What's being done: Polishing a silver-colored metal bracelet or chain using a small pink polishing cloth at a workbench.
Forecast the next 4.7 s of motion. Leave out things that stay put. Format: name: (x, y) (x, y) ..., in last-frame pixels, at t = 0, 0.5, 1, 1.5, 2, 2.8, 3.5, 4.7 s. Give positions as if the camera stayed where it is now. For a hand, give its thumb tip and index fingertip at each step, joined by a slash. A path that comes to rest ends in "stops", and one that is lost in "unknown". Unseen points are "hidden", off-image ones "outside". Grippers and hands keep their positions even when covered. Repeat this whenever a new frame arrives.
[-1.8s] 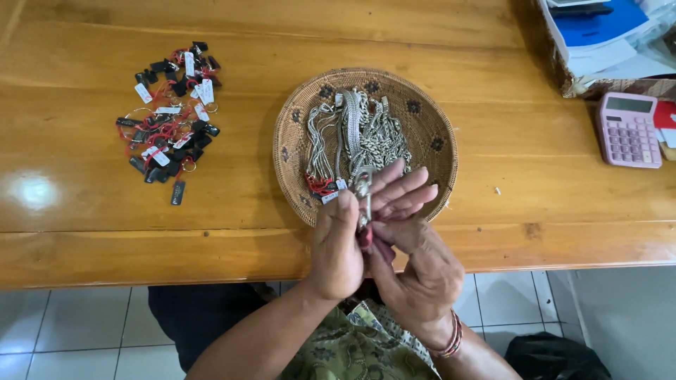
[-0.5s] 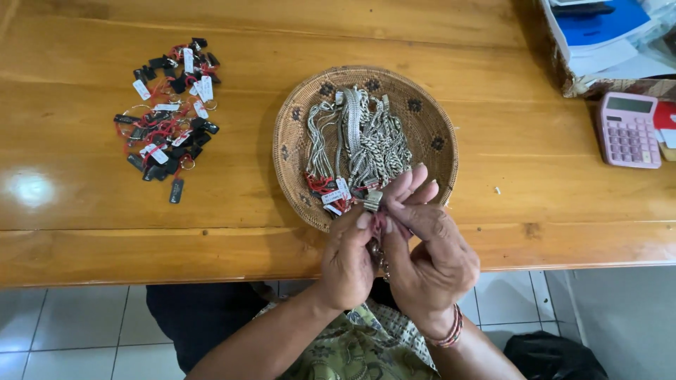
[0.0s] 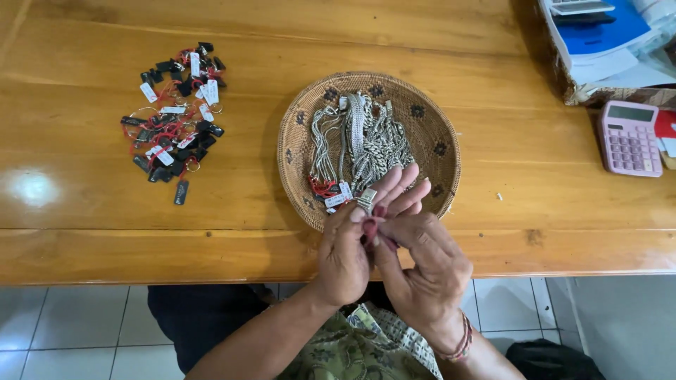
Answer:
silver link bracelet: (367, 209) (367, 215) (352, 205) (409, 222) (451, 253) (369, 223) (353, 253) (367, 207)
pink polishing cloth: (373, 224) (372, 228) (383, 237) (469, 181) (442, 209) (387, 145) (355, 230) (351, 248)
left hand: (363, 208)/(396, 170) (364, 207)/(402, 176) (335, 177)/(375, 149) (334, 214)/(366, 198) (358, 244)/(372, 186) (358, 197)/(380, 233) (352, 196)/(373, 232) (348, 189)/(374, 216)
right hand: (375, 233)/(378, 227) (378, 232)/(382, 226) (387, 243)/(379, 230) (485, 188)/(474, 177) (466, 207)/(437, 199) (401, 142)/(387, 142) (368, 244)/(369, 232) (360, 260)/(359, 256)

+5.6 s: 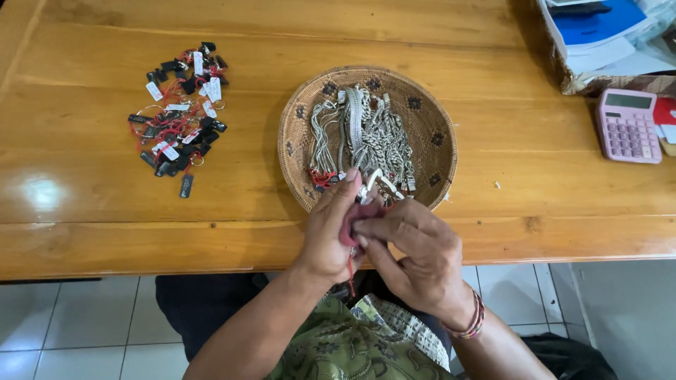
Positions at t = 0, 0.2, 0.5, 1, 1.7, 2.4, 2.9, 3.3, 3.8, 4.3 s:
silver link bracelet: (369, 192) (361, 218) (370, 203) (370, 229) (370, 231) (361, 220) (368, 211) (375, 217) (369, 224) (366, 217)
pink polishing cloth: (359, 222) (363, 195) (352, 237) (373, 196) (379, 196) (391, 229) (375, 263) (370, 253) (364, 241) (365, 231)
left hand: (352, 175)/(372, 197) (354, 173)/(368, 210) (359, 186)/(366, 227) (375, 197)/(390, 223) (375, 205)/(391, 228) (358, 197)/(377, 236) (357, 193)/(373, 220) (362, 198)/(380, 229) (364, 201)/(370, 230) (361, 196)/(362, 232)
right hand: (362, 237)/(360, 226) (375, 205)/(375, 185) (369, 241)/(367, 230) (392, 206)/(389, 198) (391, 207)/(395, 199) (409, 236)/(408, 230) (384, 259)/(370, 247) (364, 272)/(374, 247) (375, 247)/(375, 238) (373, 232)/(376, 225)

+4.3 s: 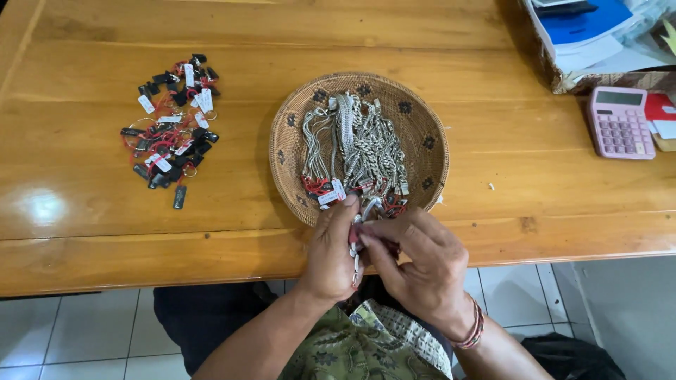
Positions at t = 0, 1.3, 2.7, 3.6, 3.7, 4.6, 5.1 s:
silver link bracelet: (359, 220) (368, 219) (379, 248) (359, 248) (358, 247) (365, 242) (377, 231)
pink polishing cloth: (357, 234) (359, 258) (400, 224) (366, 228) (364, 221) (368, 215) (418, 208)
left hand: (353, 199)/(354, 235) (354, 208)/(368, 242) (378, 228)/(394, 244) (358, 215)/(369, 236) (361, 222)/(370, 239) (366, 220)/(382, 236) (372, 231)/(398, 229)
right hand: (365, 235)/(368, 228) (364, 258)/(367, 247) (405, 219)/(396, 216) (372, 233)/(372, 227) (376, 225)/(376, 221) (391, 215)/(390, 213) (440, 215)/(437, 215)

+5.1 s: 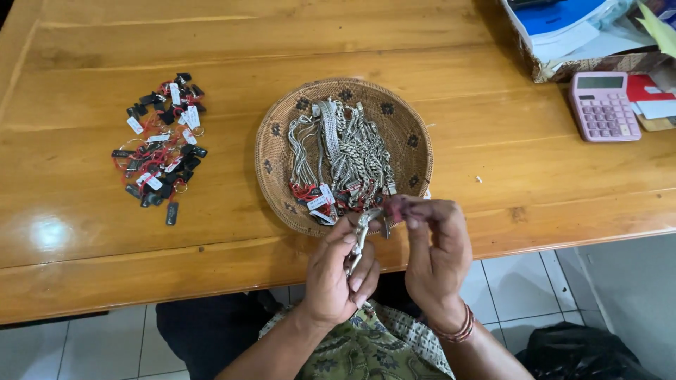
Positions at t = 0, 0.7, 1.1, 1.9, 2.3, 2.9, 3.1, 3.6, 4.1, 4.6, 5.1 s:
silver link bracelet: (360, 234) (369, 235) (354, 248) (346, 249) (347, 231) (338, 240) (330, 246) (331, 246) (334, 232) (341, 236) (351, 214)
pink polishing cloth: (395, 209) (374, 212) (352, 224) (353, 234) (355, 231) (343, 217) (333, 217) (339, 230) (371, 208) (357, 227) (357, 208)
left hand: (355, 235)/(379, 231) (360, 238)/(380, 219) (353, 228)/(366, 226) (348, 232)/(361, 220) (347, 225)/(357, 229) (342, 224)/(353, 204) (334, 226)/(343, 215) (338, 237)/(349, 223) (336, 224)/(345, 208) (343, 228)/(351, 209) (347, 225)/(364, 191)
right hand: (417, 214)/(414, 214) (384, 217)/(387, 216) (364, 235)/(363, 227) (358, 246)/(360, 239) (360, 238)/(361, 231) (356, 228)/(354, 215) (346, 229)/(345, 219) (349, 241)/(348, 233) (380, 213)/(384, 210) (367, 226)/(368, 220) (364, 216)/(360, 204)

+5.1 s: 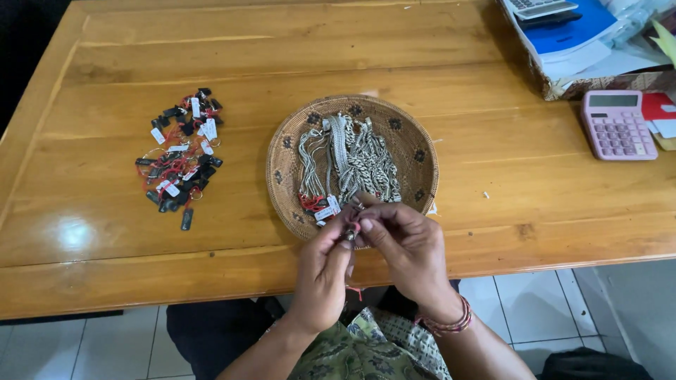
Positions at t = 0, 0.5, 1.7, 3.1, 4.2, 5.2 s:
silver link bracelet: (352, 227) (353, 230) (345, 251) (342, 254) (335, 265) (347, 223)
pink polishing cloth: (358, 222) (358, 205) (353, 225) (359, 224) (337, 246) (331, 249)
left hand: (348, 238)/(365, 205) (358, 253)/(368, 238) (358, 258)/(359, 228) (351, 268)/(358, 230) (342, 270)/(361, 244) (343, 270)/(344, 210)
right hand: (365, 229)/(361, 218) (364, 209)/(362, 207) (365, 230)/(364, 224) (368, 230)/(367, 222) (344, 257)/(342, 246) (335, 266)/(335, 255)

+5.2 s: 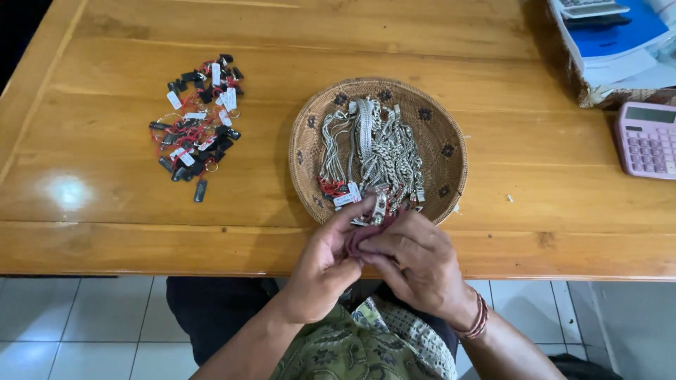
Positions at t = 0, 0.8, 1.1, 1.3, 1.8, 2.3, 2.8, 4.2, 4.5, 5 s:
silver link bracelet: (377, 214) (363, 234) (365, 238) (360, 227) (365, 229) (363, 217) (360, 204) (357, 176) (353, 188) (342, 178)
pink polishing cloth: (361, 241) (360, 233) (362, 229) (362, 236) (367, 232) (371, 244) (369, 221) (347, 203) (348, 266) (390, 228)
left hand: (368, 263)/(376, 200) (329, 215)/(363, 174) (339, 215)/(364, 173) (341, 214)/(363, 176) (346, 207)/(365, 165) (342, 201)/(354, 157) (350, 210)/(355, 151) (259, 163)/(372, 109) (262, 165)/(366, 116) (242, 158)/(351, 103)
right hand: (364, 258)/(365, 247) (368, 240)/(370, 236) (372, 232)/(369, 226) (369, 241)/(369, 234) (371, 237)/(373, 229) (368, 252)/(370, 246) (376, 226)/(381, 225) (359, 210)/(354, 201) (361, 269)/(356, 269) (406, 231)/(403, 215)

